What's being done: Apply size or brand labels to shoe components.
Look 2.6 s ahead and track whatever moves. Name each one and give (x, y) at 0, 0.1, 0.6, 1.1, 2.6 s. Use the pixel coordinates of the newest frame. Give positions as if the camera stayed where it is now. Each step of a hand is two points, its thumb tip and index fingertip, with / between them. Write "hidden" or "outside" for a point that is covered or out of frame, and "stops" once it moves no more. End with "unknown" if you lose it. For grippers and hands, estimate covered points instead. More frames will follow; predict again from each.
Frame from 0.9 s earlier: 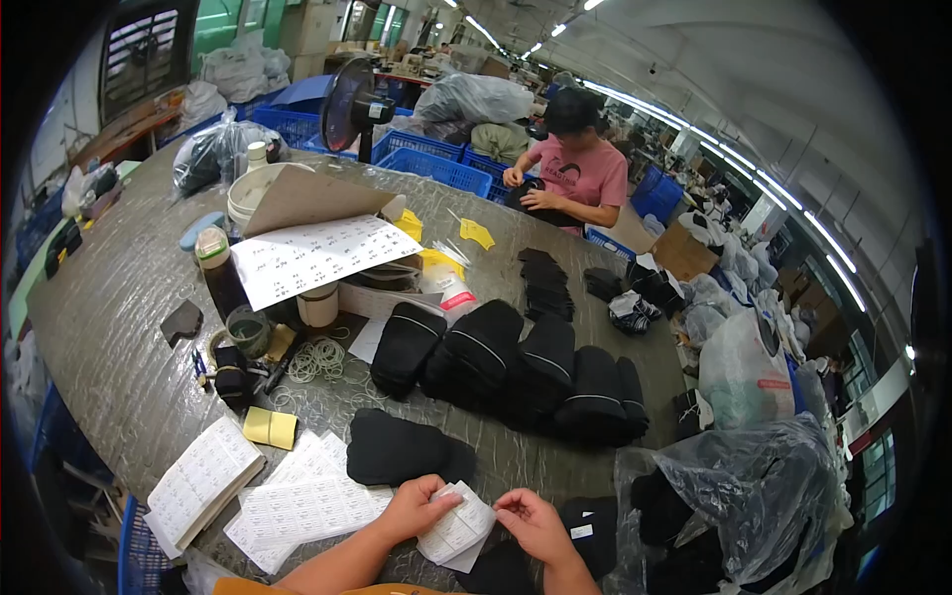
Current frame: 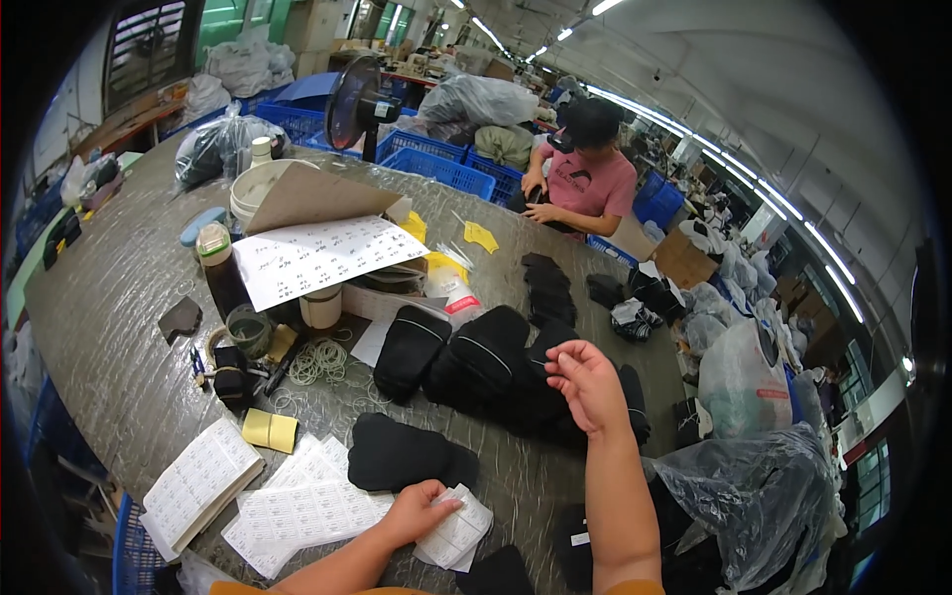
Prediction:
right hand: (559, 358)/(556, 351) (560, 339)/(559, 331) (544, 291)/(555, 272) (532, 295)/(539, 281) (488, 555)/(468, 518)

